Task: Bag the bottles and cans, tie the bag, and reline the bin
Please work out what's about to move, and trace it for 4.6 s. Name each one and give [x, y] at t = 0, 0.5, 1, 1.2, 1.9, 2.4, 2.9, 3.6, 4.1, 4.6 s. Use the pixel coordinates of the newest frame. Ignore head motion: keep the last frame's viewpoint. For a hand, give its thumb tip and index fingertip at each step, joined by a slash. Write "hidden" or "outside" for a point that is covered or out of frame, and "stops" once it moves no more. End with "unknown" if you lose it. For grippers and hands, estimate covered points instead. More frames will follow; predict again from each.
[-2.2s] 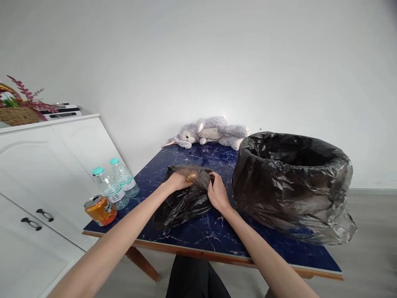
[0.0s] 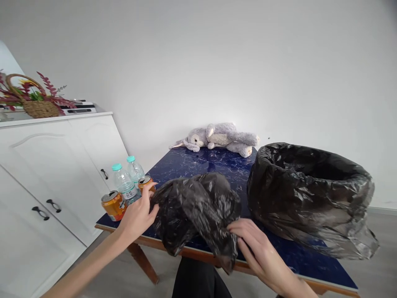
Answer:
loose black plastic bag: [197, 214] [194, 225] [200, 236] [201, 239] [207, 221] [207, 225] [193, 232] [199, 227] [195, 218] [198, 216]
right hand: [237, 236]/[225, 232] [268, 261]/[250, 254] [253, 278]/[234, 260] [236, 246]/[221, 232] [214, 177]/[212, 165] [208, 200]/[213, 191] [202, 205]/[202, 192] [212, 202]/[216, 192] [228, 239]/[226, 214] [241, 221]/[239, 233]

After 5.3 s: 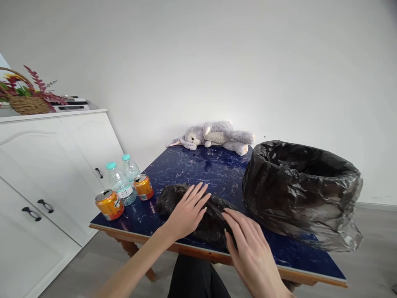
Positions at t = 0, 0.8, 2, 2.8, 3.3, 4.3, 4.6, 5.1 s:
loose black plastic bag: [200, 214] [207, 210] [183, 211] [189, 206] [193, 210] [189, 211] [192, 208] [193, 205]
left hand: [206, 210]/[214, 194] [185, 195]/[189, 188] [183, 226]/[188, 218] [190, 223]/[194, 206] [191, 249]/[192, 213] [172, 211]/[169, 196] [192, 219]/[196, 203] [191, 221]/[196, 205]
right hand: [227, 233]/[220, 215] [216, 231]/[217, 213] [189, 215]/[182, 193] [196, 206]/[190, 192] [199, 215]/[201, 200] [198, 198]/[198, 200] [201, 197]/[199, 191] [191, 210]/[194, 198]

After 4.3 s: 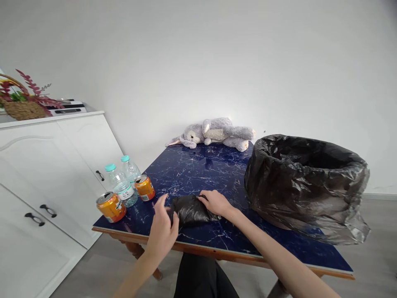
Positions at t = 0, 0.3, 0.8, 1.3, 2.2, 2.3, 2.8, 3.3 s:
loose black plastic bag: [191, 210] [194, 206] [195, 204] [187, 210] [207, 190] [213, 187] [227, 181] [227, 181]
left hand: [174, 210]/[171, 195] [194, 218]/[198, 201] [193, 219]/[198, 204] [176, 211]/[181, 198] [168, 205]/[168, 197] [169, 206]/[168, 197] [176, 209]/[177, 200] [226, 195]/[216, 183]
right hand: [200, 196]/[200, 198] [203, 195]/[201, 189] [194, 209]/[196, 196] [193, 210]/[195, 197] [192, 209]/[199, 195] [200, 201]/[207, 190] [214, 204]/[218, 189] [236, 229]/[236, 203]

